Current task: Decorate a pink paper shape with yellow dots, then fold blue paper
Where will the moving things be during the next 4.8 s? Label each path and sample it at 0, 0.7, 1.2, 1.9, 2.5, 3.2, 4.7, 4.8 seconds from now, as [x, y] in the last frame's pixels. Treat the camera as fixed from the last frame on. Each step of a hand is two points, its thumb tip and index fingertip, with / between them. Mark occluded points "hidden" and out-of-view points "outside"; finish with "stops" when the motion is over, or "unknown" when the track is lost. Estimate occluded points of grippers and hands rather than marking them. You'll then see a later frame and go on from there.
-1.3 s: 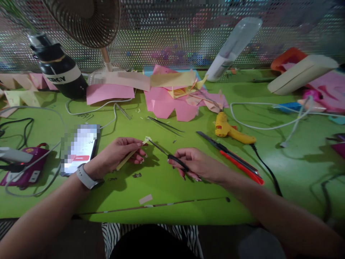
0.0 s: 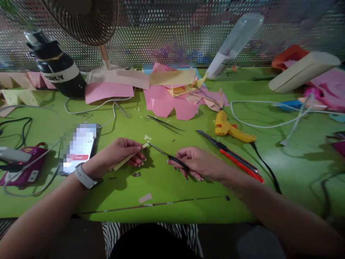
black scissors: [171, 157] [173, 156] [172, 152] [170, 157] [170, 158] [170, 157] [193, 152] [194, 152]
yellow paper strip: [130, 157] [130, 157] [131, 156] [133, 154] [133, 154] [133, 154] [125, 122] [125, 122]
left hand: [144, 150]/[146, 152] [146, 152]/[147, 154] [145, 148]/[146, 150] [145, 145]/[149, 141] [144, 144]/[148, 142] [145, 144]/[148, 142] [128, 110]/[132, 105] [131, 106]/[134, 99]
right hand: [165, 164]/[175, 168] [165, 163]/[178, 165] [167, 160]/[178, 164] [166, 166]/[176, 169] [165, 168]/[176, 168] [164, 168]/[176, 169] [199, 162]/[197, 155] [202, 159]/[200, 153]

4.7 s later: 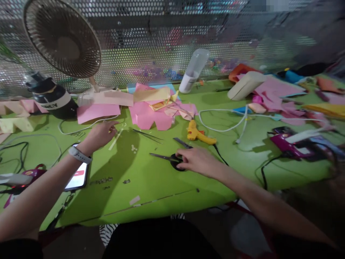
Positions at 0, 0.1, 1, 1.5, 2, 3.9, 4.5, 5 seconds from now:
pink cut-out paper shape: [150, 117] [150, 117] [154, 107] [131, 122] [124, 123] [161, 104] [110, 135] [119, 134]
yellow glue gun: [197, 133] [197, 133] [194, 132] [204, 128] [213, 122] [226, 122] [156, 162] [156, 153]
left hand: [117, 130]/[120, 124] [120, 126]/[122, 119] [141, 113]/[135, 119] [119, 145]/[115, 143] [113, 145]/[111, 144] [155, 126]/[153, 128] [116, 154]/[116, 154] [121, 155]/[121, 153]
right hand: [178, 166]/[176, 160] [179, 163]/[178, 158] [199, 140]/[198, 131] [197, 139]/[199, 132] [211, 130]/[209, 127] [214, 134]/[208, 130] [155, 178]/[148, 168] [149, 170]/[147, 161]

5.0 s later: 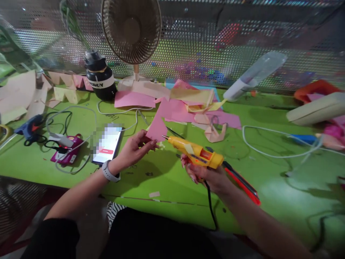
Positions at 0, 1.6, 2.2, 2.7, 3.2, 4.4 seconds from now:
pink cut-out paper shape: [159, 122] [176, 143] [174, 141] [173, 140] [170, 137] [166, 131]
yellow glue gun: [195, 153] [193, 181] [195, 168] [196, 162] [188, 182] [199, 171]
left hand: [157, 144]/[155, 142] [161, 167]/[159, 163] [162, 163]/[159, 159] [161, 160]/[158, 157] [160, 157]/[156, 153] [158, 155]/[155, 151]
right hand: [186, 167]/[182, 158] [182, 190]/[179, 178] [182, 180]/[178, 167] [184, 174]/[182, 165] [176, 192]/[178, 183] [183, 178]/[181, 168]

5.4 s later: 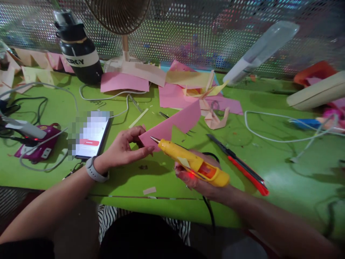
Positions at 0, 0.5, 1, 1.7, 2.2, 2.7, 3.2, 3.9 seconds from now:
pink cut-out paper shape: [170, 125] [171, 126] [171, 126] [171, 127] [171, 126] [170, 126] [170, 125] [155, 107]
yellow glue gun: [192, 163] [188, 163] [188, 164] [187, 164] [187, 163] [187, 163] [187, 163] [227, 152]
left hand: [154, 151]/[149, 147] [155, 151]/[150, 148] [155, 151]/[149, 149] [155, 151]/[149, 149] [154, 152]/[150, 149] [155, 151]/[150, 149] [154, 151]/[149, 150] [147, 135]/[141, 130]
right hand: [175, 174]/[179, 170] [172, 172]/[179, 170] [172, 172]/[180, 172] [171, 172]/[178, 174] [171, 172]/[179, 174] [171, 173]/[179, 174] [171, 171]/[181, 174] [198, 155]/[206, 150]

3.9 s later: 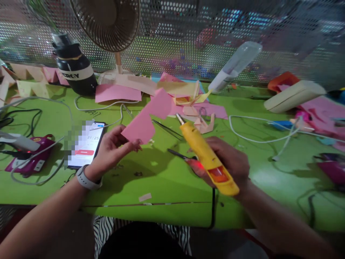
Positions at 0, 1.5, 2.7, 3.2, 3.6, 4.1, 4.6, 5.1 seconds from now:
pink cut-out paper shape: [147, 117] [140, 111] [143, 118] stops
yellow glue gun: [208, 156] [192, 135] stops
metal tweezers: [167, 129] [167, 129] [184, 122] [177, 131] [174, 134] [173, 135] stops
left hand: [140, 143]/[135, 139] [138, 135]/[134, 131] [141, 139]/[137, 133] stops
right hand: [188, 159]/[194, 154] [192, 147]/[190, 143] [174, 125]/[171, 125] [165, 134]/[163, 130] [161, 137]/[159, 134] [161, 138]/[158, 134] [160, 138]/[158, 134] [160, 139]/[157, 137]

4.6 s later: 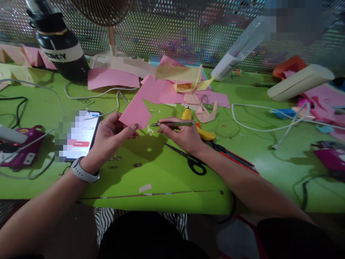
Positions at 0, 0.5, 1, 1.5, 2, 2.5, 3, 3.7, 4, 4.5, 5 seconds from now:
pink cut-out paper shape: [139, 104] [139, 105] [139, 105] [141, 107] [157, 122] [160, 127] stops
metal tweezers: [172, 124] [172, 126] [173, 126] [188, 165] [179, 178] [177, 182] stops
tiny yellow paper dot: hidden hidden hidden [151, 131] [146, 131] [143, 136] stops
left hand: [139, 128]/[134, 123] [140, 128]/[134, 123] [140, 128]/[134, 124] [140, 129]/[135, 125] [147, 146]/[143, 141] [146, 146]/[143, 144] [146, 148]/[144, 145] [146, 147]/[145, 145] [146, 149]/[145, 146] [146, 148]/[145, 147] [145, 143]/[145, 148]
right hand: [159, 128]/[157, 123] [159, 129]/[156, 126] [161, 128]/[157, 126] [173, 155]/[159, 152] [173, 177]/[156, 168] [168, 185]/[155, 167] stops

